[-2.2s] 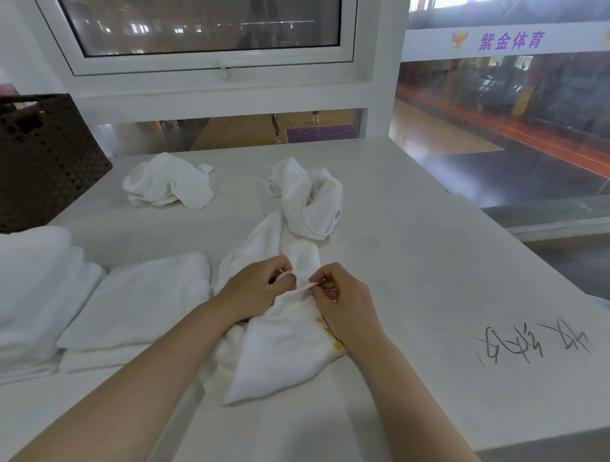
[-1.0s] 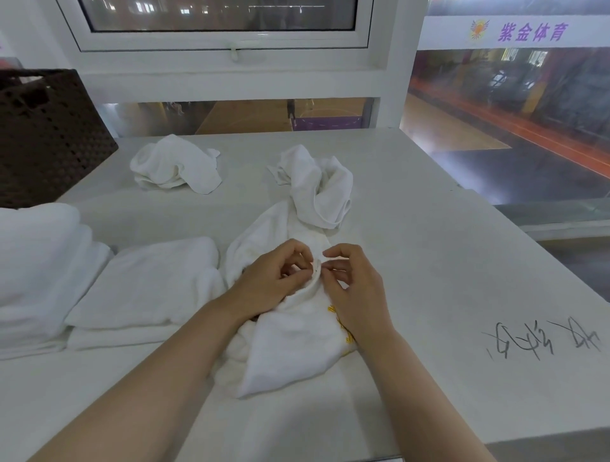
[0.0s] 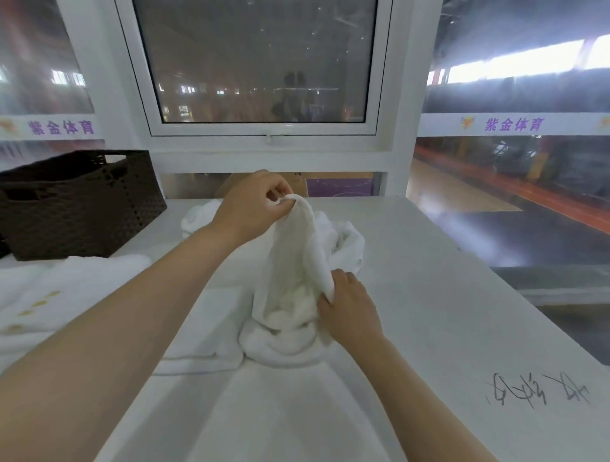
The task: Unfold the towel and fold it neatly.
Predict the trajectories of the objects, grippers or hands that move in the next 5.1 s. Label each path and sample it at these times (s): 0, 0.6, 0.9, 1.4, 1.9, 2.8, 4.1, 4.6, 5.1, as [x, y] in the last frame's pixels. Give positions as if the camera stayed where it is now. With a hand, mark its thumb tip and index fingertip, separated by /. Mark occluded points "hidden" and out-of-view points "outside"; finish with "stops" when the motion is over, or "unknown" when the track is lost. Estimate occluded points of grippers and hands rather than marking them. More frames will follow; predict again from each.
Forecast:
white towel with gold lettering: [291, 286] [282, 262] [277, 309] [274, 314] [274, 318] [275, 314] [283, 235] [291, 221] [289, 226]
left hand: [294, 198]/[289, 200] [257, 178]/[250, 180] [239, 253]/[230, 259] [215, 309]/[208, 316] [215, 309]/[208, 314] [214, 308]/[211, 309] [186, 110]/[186, 116] [167, 121]/[171, 128] [164, 134]/[171, 140]
right hand: [323, 293]/[328, 286] [317, 280]/[322, 277] [278, 342]/[299, 298] [285, 328]/[307, 316] [310, 323]/[315, 313] [311, 323]/[308, 319] [424, 140]/[421, 161] [415, 113]/[429, 135] [410, 96]/[417, 120]

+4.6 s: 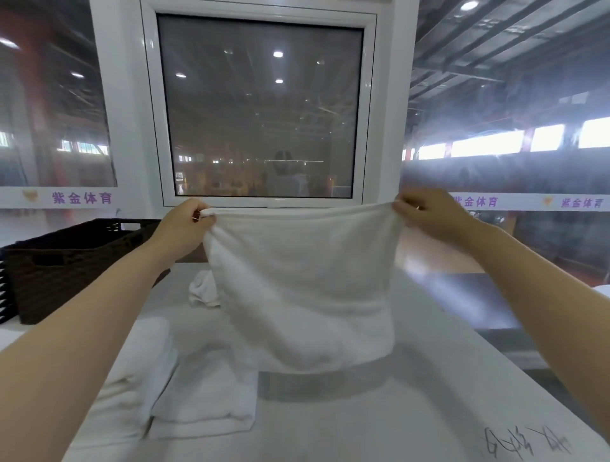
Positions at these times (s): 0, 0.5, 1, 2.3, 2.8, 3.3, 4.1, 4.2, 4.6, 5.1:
white towel with gold lettering: [305, 286] [303, 290] [304, 297] [352, 427] [354, 393] [353, 392] [348, 394] [349, 395] [357, 403] [358, 409]
left hand: [213, 209]/[213, 213] [208, 218]/[212, 222] [210, 217]/[221, 221] outside [275, 342]/[278, 348] [277, 347]/[275, 349] [331, 381]/[325, 357] [319, 380]/[311, 356] [316, 393]/[305, 367] [298, 418]/[298, 393]
right hand: [394, 209]/[405, 224] [389, 197]/[396, 213] [400, 206]/[395, 204] outside [436, 357]/[431, 363] [423, 359]/[418, 359] [363, 385]/[370, 362] [384, 383]/[393, 362] [417, 384]/[425, 368] [430, 413]/[462, 426]

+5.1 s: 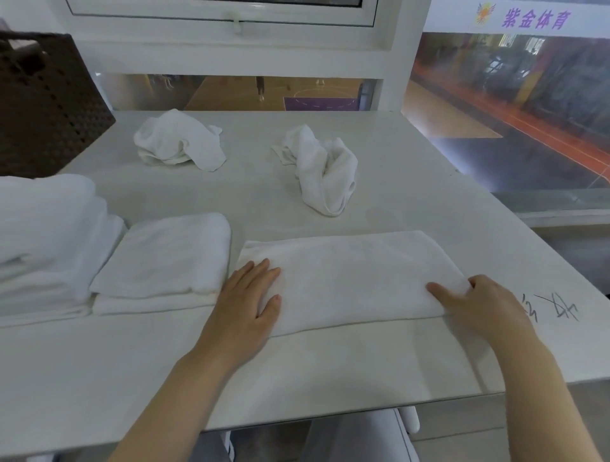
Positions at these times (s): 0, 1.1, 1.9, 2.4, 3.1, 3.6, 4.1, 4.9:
white towel with gold lettering: [348, 281] [292, 281] [284, 282] [285, 288] [310, 297] [272, 256] [164, 235] [177, 250]
left hand: [276, 292]/[277, 265] [216, 256]/[236, 237] [272, 277]/[274, 252] [265, 301]/[260, 270] [292, 310]/[271, 262] [248, 274]/[236, 221] [124, 251]/[134, 204] [173, 244]/[172, 216]
right hand: [431, 284]/[464, 295] [232, 321]/[225, 284] [291, 281]/[291, 252] [317, 294]/[313, 269] [334, 307]/[345, 282] [305, 245]/[313, 216] [183, 234]/[204, 209] [198, 245]/[204, 219]

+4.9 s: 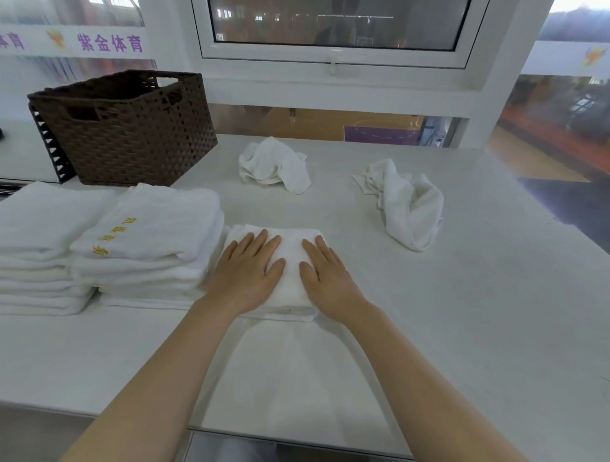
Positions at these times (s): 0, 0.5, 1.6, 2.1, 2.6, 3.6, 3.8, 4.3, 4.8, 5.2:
white towel with gold lettering: [281, 265] [268, 262] stops
white towel with gold lettering: [406, 204] [406, 204] [413, 197] [415, 210] [398, 232] [398, 241] [401, 239] [411, 238] [396, 242] [394, 246]
left hand: [280, 258]/[278, 233] [314, 252]/[307, 231] [388, 267]/[392, 254] [383, 250]/[375, 228] [377, 259]/[369, 234] [370, 245]/[367, 245] [367, 234]/[368, 234] [369, 257]/[379, 257] [377, 238]/[371, 254] [386, 264]/[390, 248]
right hand: [301, 262]/[306, 239] [390, 297]/[385, 267] [410, 242]/[412, 230] [403, 249]/[396, 230] [394, 265]/[400, 282] [443, 269]/[442, 262] [467, 250]/[461, 252] [504, 241]/[495, 225] [437, 258]/[424, 250] [417, 266]/[412, 247]

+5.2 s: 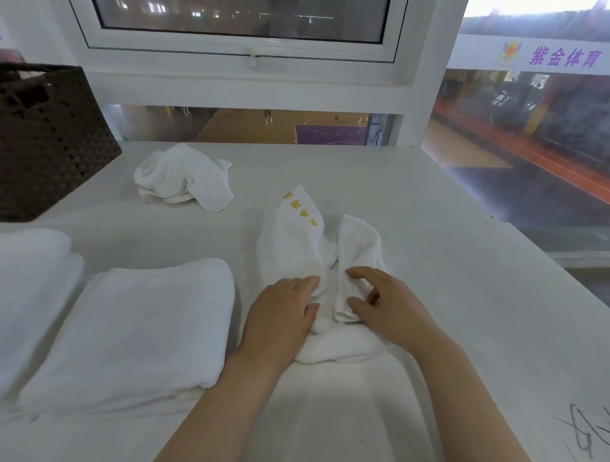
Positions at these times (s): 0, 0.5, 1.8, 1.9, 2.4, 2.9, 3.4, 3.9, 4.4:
white towel with gold lettering: [322, 276] [321, 282] [318, 309] [319, 313] [320, 315] [325, 322] [318, 337] [326, 269] [395, 193]
left hand: [314, 300]/[318, 278] [292, 296]/[297, 293] [310, 278]/[310, 284] [318, 284]/[318, 289] [324, 290]/[324, 289] [326, 285]/[323, 283] [306, 211]/[296, 216] [220, 106]/[208, 114] outside
right hand: [351, 299]/[344, 274] [347, 306]/[334, 299] [337, 278]/[334, 288] [335, 279]/[330, 286] [335, 284]/[329, 290] [367, 285]/[365, 282] [322, 423]/[341, 402] [466, 305]/[506, 333] outside

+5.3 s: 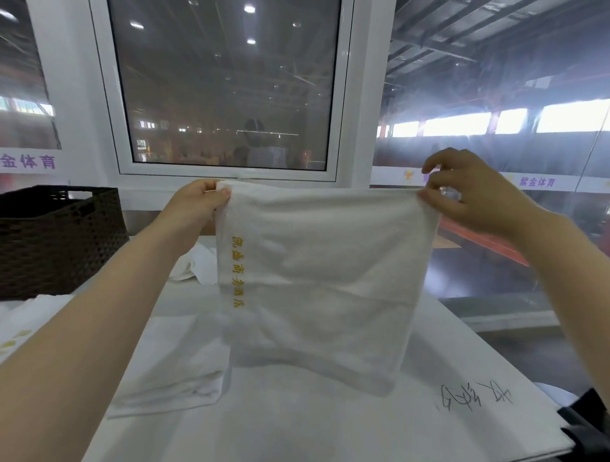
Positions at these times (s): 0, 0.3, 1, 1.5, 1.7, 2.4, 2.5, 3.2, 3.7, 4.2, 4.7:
white towel with gold lettering: [322, 281] [322, 306] [329, 316] [335, 372] [340, 353] [346, 344] [345, 345] [334, 345] [334, 349] [337, 367] [336, 365]
left hand: [228, 187]/[233, 188] [242, 207]/[246, 210] [253, 304]/[249, 309] [243, 387]/[239, 387] [255, 327]/[246, 331] [284, 296]/[280, 302] [283, 301]/[279, 305] [325, 332]/[317, 313] [296, 329]/[286, 311] [277, 366]/[273, 346] [269, 375]/[268, 354]
right hand: [421, 187]/[429, 201] [408, 216]/[426, 227] [407, 315]/[409, 314] [430, 434]/[422, 434] [425, 365]/[420, 369] [402, 320]/[399, 315] [400, 321]/[397, 314] [338, 335]/[349, 318] [371, 334]/[385, 321] [405, 353]/[414, 349] [410, 370]/[423, 382]

